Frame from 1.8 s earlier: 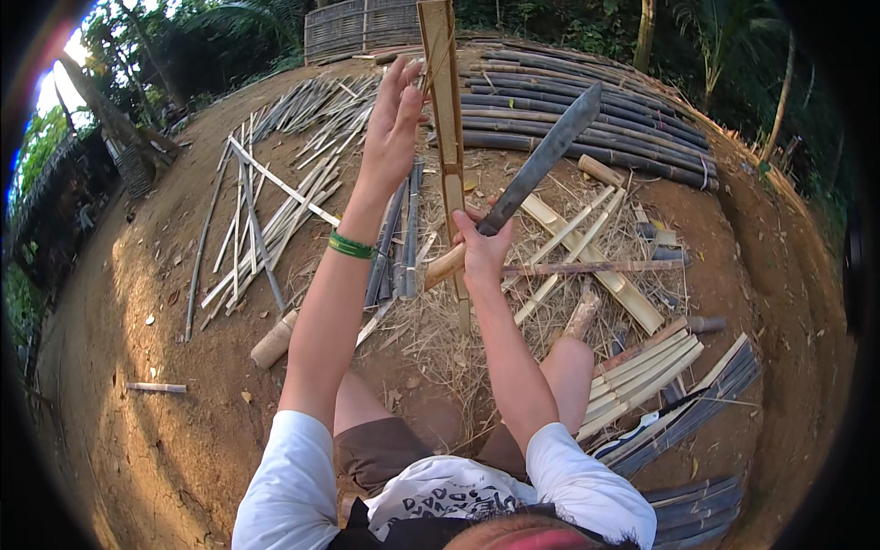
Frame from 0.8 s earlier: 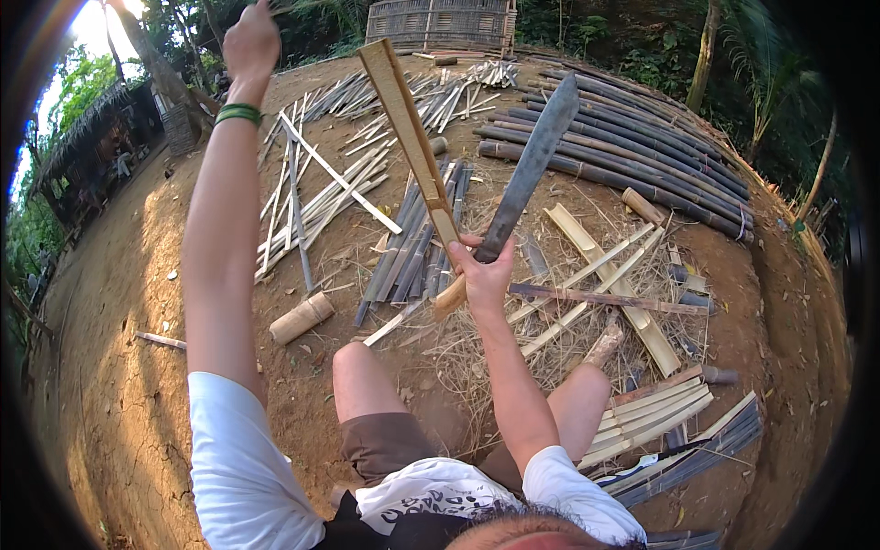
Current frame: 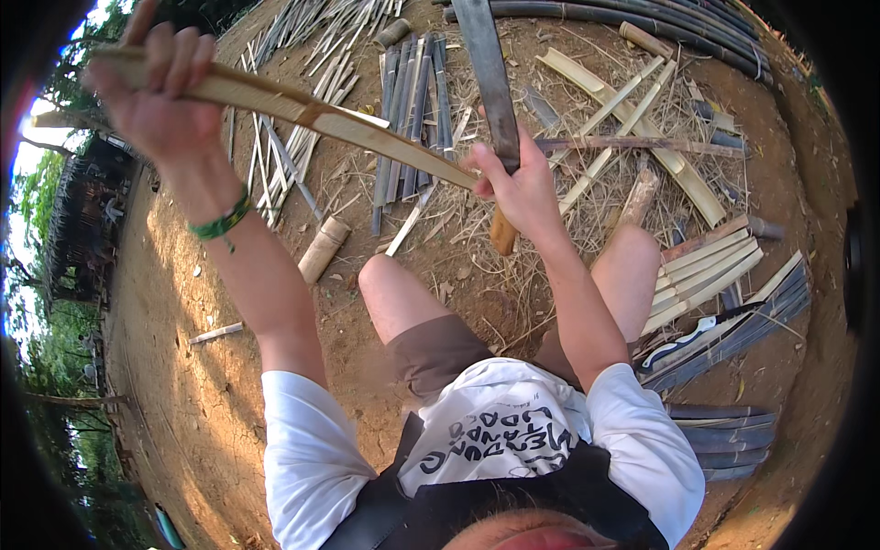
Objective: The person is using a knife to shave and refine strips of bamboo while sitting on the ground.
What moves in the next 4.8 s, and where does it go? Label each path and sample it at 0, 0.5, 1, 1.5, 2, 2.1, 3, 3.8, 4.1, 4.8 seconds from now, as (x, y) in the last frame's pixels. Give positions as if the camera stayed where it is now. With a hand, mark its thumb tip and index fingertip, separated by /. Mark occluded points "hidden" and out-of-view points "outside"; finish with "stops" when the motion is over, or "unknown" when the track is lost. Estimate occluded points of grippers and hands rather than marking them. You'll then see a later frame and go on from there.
brown split bamboo strip: (351, 129) (427, 216) (441, 229) (422, 209) (435, 211) (430, 213) (392, 164) (417, 121) (413, 124) (378, 112)
machete with wooden handle: (495, 96) (383, 236) (383, 260) (465, 236) (519, 238) (518, 240) (511, 235) (481, 226) (492, 233) (481, 261)
left hand: (76, 93)/(155, 4) (111, 406)/(222, 444) (213, 467)/(314, 481) (113, 385)/(192, 389) (121, 396)/(207, 403) (121, 387)/(203, 397) (129, 113)/(132, 165) outside outside unknown
right hand: (475, 146)/(477, 121) (472, 291)/(478, 283) (481, 303)/(485, 305) (492, 273)/(500, 282) (509, 256)/(515, 271) (508, 256)/(514, 271) (513, 254)/(517, 265) (487, 246)/(488, 260) (485, 246)/(485, 262) (485, 264)/(485, 276)

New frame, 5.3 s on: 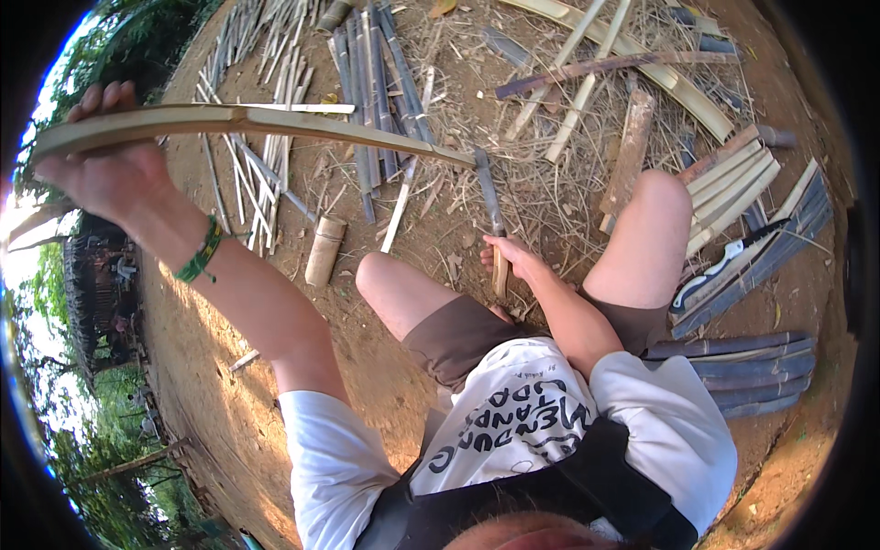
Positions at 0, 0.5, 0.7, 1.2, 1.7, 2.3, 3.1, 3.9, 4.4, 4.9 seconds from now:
brown split bamboo strip: (282, 122) (280, 120) (312, 112) (339, 116) (332, 116) (333, 117) (359, 123) (339, 111) (298, 110) (328, 129)
machete with wooden handle: (492, 209) (394, 115) (298, 155) (435, 198) (463, 209) (459, 200) (483, 216) (496, 219) (490, 207) (421, 169)
right hand: (485, 235)/(488, 245) (415, 182)/(423, 200) (360, 228)/(386, 231) (432, 217)/(446, 230) (461, 214)/(470, 232) (454, 210)/(471, 229) (473, 219)/(481, 247) (487, 223)/(494, 247) (481, 218)/(487, 245) (436, 221)/(452, 232)

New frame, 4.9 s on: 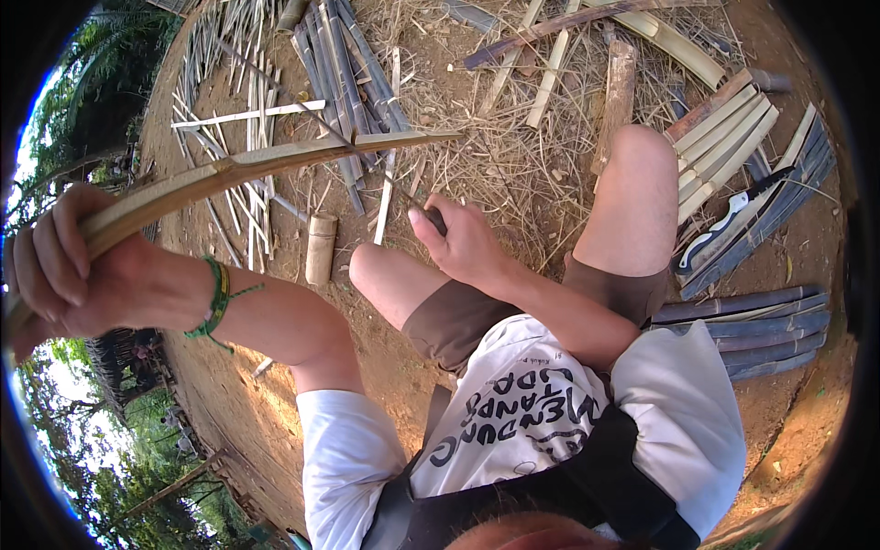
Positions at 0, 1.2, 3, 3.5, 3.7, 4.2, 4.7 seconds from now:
brown split bamboo strip: (261, 162) (282, 177) (274, 169) (262, 173) (256, 164) (255, 144) (247, 153)
machete with wooden handle: (378, 169) (397, 190) (449, 160) (444, 172) (487, 190) (483, 187) (483, 196)
right hand: (401, 221)/(422, 227) (425, 229)/(444, 229) (461, 197)/(474, 204) (463, 193)/(466, 195) (488, 203)/(492, 201) (479, 203)/(488, 208) (491, 213)/(498, 211)

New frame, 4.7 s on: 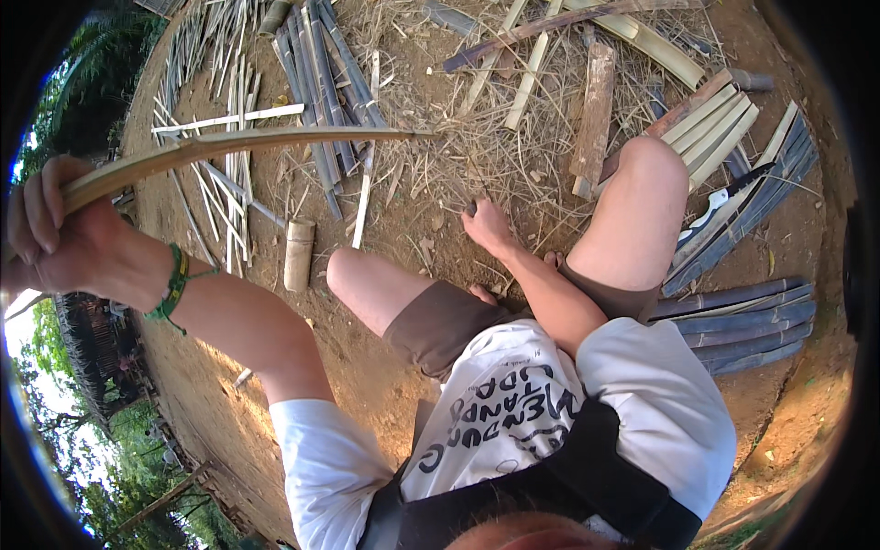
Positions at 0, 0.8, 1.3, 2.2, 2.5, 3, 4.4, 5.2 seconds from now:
brown split bamboo strip: (227, 143) (226, 99) (220, 119) (337, 192) (368, 146) (429, 106) (727, 217) (703, 201)
machete with wooden handle: (463, 197) (395, 180) (467, 178) stops
right hand: (472, 215)/(478, 213) (396, 200)/(406, 198) (485, 215)/(491, 212) (350, 152)/(353, 134) (367, 132)/(370, 102) (432, 177)/(429, 145) (703, 226)/(705, 232) (686, 215)/(687, 214)

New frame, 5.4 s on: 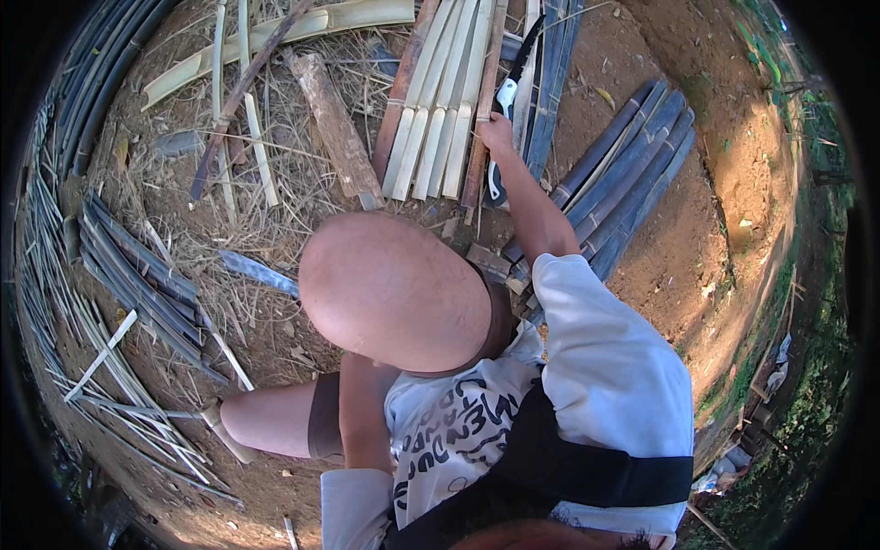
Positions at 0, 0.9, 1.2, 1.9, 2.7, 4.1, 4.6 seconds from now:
brown split bamboo strip: (487, 99) (491, 91) (485, 89) (491, 89) (486, 100) (77, 319) (150, 476)
machete with wooden handle: (268, 276) (268, 276) (268, 276) (268, 276) (268, 276) (285, 288) (292, 276)
right hand: (480, 122)/(481, 115) (481, 122)/(490, 113) (481, 118)/(484, 112) (477, 128)/(473, 129) (464, 189)/(481, 174) (336, 317)/(330, 298) (329, 293)/(331, 280)

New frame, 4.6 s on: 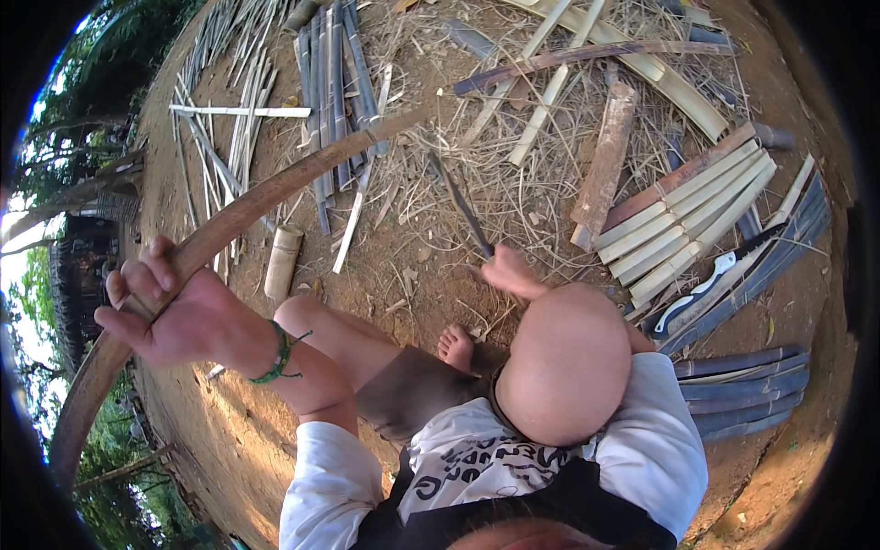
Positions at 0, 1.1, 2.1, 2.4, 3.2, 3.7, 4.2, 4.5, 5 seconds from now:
brown split bamboo strip: (220, 231) (250, 248) (250, 255) (246, 257) (196, 278) (205, 275) (411, 83) (568, 120) (585, 50)
machete with wooden handle: (470, 220) (473, 218) (434, 233) (425, 229) (493, 238) (484, 200) (536, 237) stops
left hand: (98, 316)/(123, 291) (153, 303)/(171, 255) (154, 307)/(175, 264) (152, 307)/(174, 268) (183, 380)/(141, 260) (129, 358)/(153, 333) (183, 249)/(228, 141) (565, 141)/(540, 83) (420, 127)/(504, 107)
right hand: (487, 262)/(496, 256) (465, 239)/(477, 236) (470, 268)/(479, 263) (468, 266)/(475, 255) (490, 252)/(501, 248) (492, 243)/(505, 221) (529, 139)/(491, 115) (633, 113)/(622, 100) (676, 61)/(663, 48)

